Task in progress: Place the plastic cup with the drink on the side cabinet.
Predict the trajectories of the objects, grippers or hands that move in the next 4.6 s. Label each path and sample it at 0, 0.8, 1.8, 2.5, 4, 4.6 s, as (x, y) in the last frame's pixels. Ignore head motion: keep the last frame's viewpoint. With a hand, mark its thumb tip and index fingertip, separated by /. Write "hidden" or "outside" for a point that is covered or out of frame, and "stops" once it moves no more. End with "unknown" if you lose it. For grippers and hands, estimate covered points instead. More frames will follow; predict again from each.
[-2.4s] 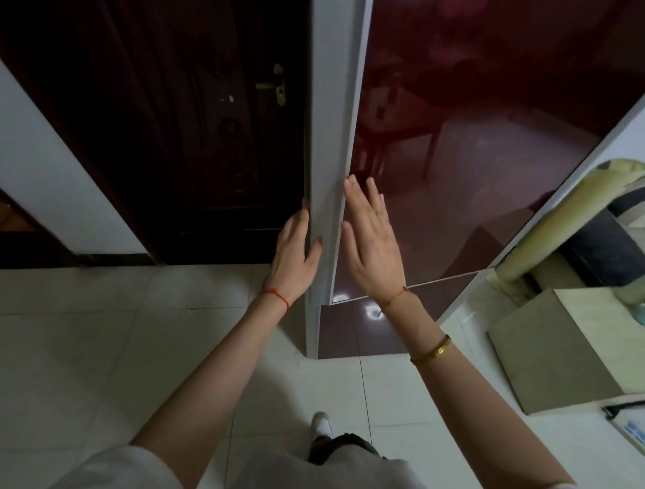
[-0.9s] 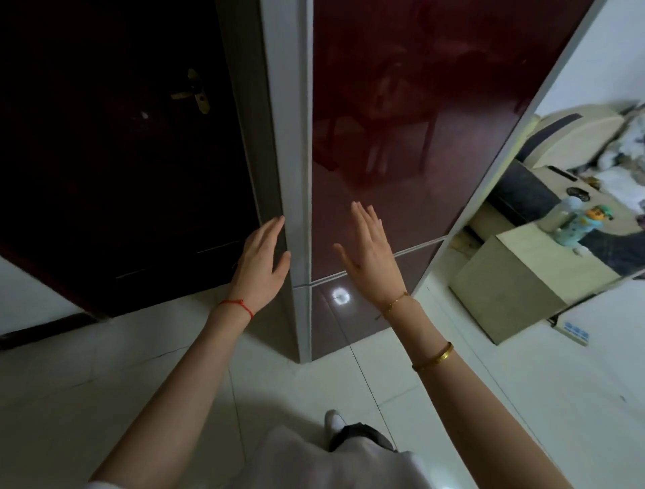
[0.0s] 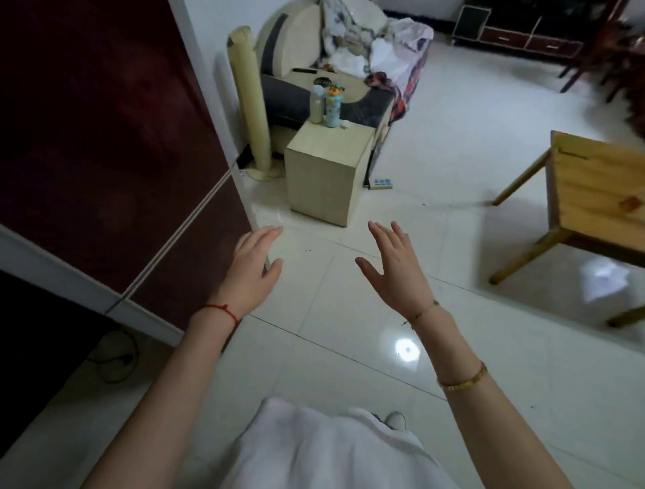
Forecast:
clear plastic cup of amber drink: (631, 203) (631, 203) (631, 203) (631, 203) (637, 205) outside
left hand: (278, 258)/(279, 225) (579, 271)/(588, 243) outside outside outside/(638, 194) outside
right hand: (359, 257)/(373, 224) outside outside outside outside/(637, 209) outside

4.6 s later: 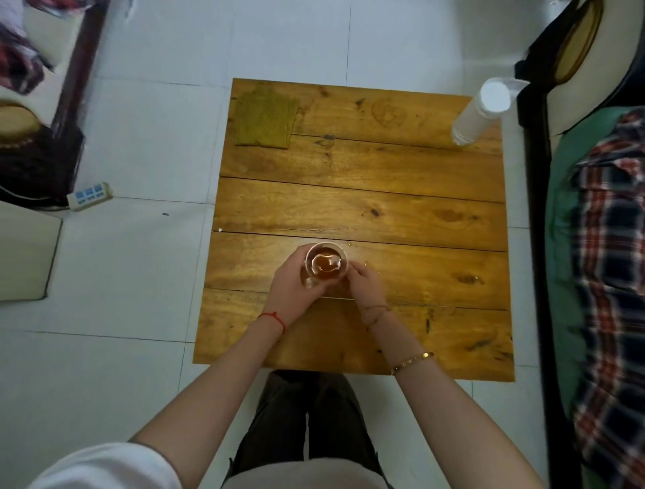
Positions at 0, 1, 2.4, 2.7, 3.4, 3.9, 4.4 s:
clear plastic cup of amber drink: (326, 263) (130, 423) outside outside outside outside outside
left hand: (341, 279)/(328, 249) outside/(94, 414) outside outside outside outside outside
right hand: (343, 266)/(331, 270) (191, 395)/(181, 400) outside outside outside outside outside

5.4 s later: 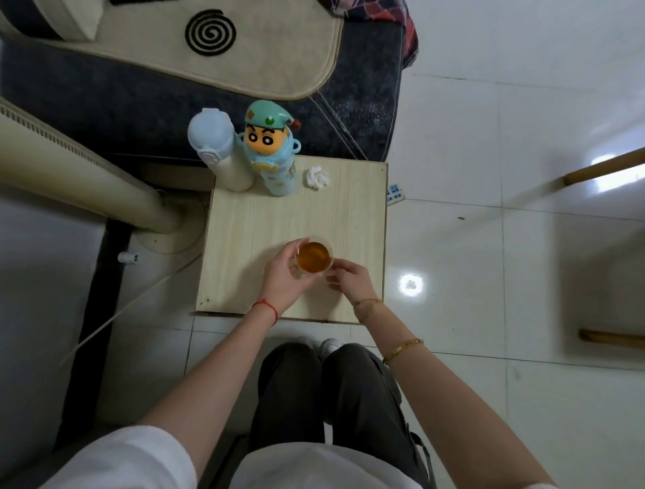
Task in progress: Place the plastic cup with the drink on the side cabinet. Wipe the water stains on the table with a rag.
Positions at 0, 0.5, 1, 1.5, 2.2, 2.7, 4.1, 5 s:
left hand: (323, 276)/(310, 241) (320, 284)/(306, 246) (278, 306)/(270, 260) (330, 370)/(343, 297) outside outside outside outside
right hand: (338, 276)/(327, 266) (336, 278)/(327, 268) (372, 293)/(379, 268) (501, 396)/(510, 339) outside unknown

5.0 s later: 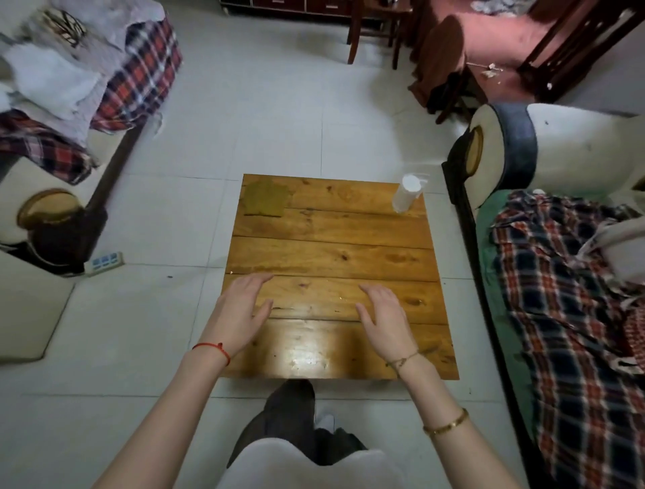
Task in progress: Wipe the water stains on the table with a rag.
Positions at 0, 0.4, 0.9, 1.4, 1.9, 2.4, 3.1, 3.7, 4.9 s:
olive-green rag: (265, 198) (265, 198) (265, 198) (266, 197) (268, 198) (297, 221) (390, 256) (362, 306) (358, 283)
left hand: (272, 298)/(272, 271) (261, 226)/(261, 209) (248, 198)/(244, 195) (250, 205)/(244, 206) (255, 206)/(253, 207) (284, 228)/(278, 220) (308, 281)/(306, 264) (311, 307)/(306, 287) (305, 298)/(303, 280)
right hand: (357, 301)/(360, 283) (332, 226)/(334, 219) (293, 194)/(294, 196) (280, 199)/(284, 207) (277, 195)/(281, 197) (306, 211)/(301, 214) (391, 261)/(394, 252) (353, 323)/(353, 305) (342, 275)/(348, 261)

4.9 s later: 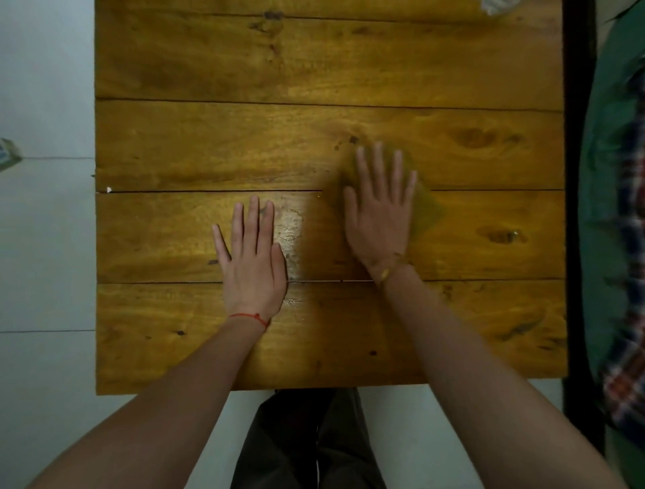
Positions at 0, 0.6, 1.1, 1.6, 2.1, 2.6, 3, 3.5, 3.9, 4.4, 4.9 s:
olive-green rag: (386, 202) (320, 191) (323, 195) (357, 238) (406, 237) (391, 176) (379, 151) (358, 149) (309, 158) (385, 196) (336, 311)
left hand: (273, 243)/(264, 204) (267, 241)/(255, 204) (269, 240)/(254, 203) (266, 245)/(255, 208) (262, 256)/(251, 217) (246, 196)/(234, 157) (248, 194)/(236, 154) (246, 196)/(237, 156) (247, 194)/(239, 155) (244, 189)/(237, 154) (287, 301)/(284, 276)
right hand: (351, 188)/(365, 153) (284, 202)/(283, 162) (288, 206)/(290, 166) (322, 236)/(331, 195) (365, 225)/(384, 190) (354, 156)/(377, 125) (344, 147)/(357, 110) (326, 155)/(334, 116) (273, 163)/(281, 123) (350, 182)/(370, 149) (317, 328)/(319, 283)

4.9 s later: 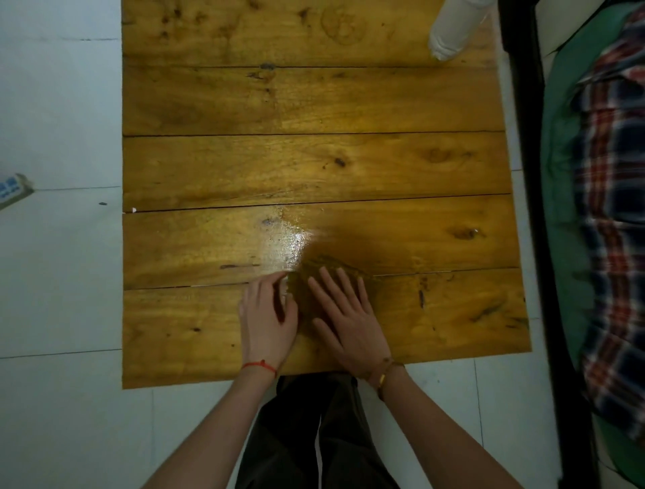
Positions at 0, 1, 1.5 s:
olive-green rag: (331, 300) (333, 297) (236, 137)
left hand: (289, 294)/(286, 275) (305, 294)/(295, 303) (206, 142)/(198, 137)
right hand: (316, 317)/(315, 279) (365, 297)/(370, 303) (264, 133)/(271, 127)

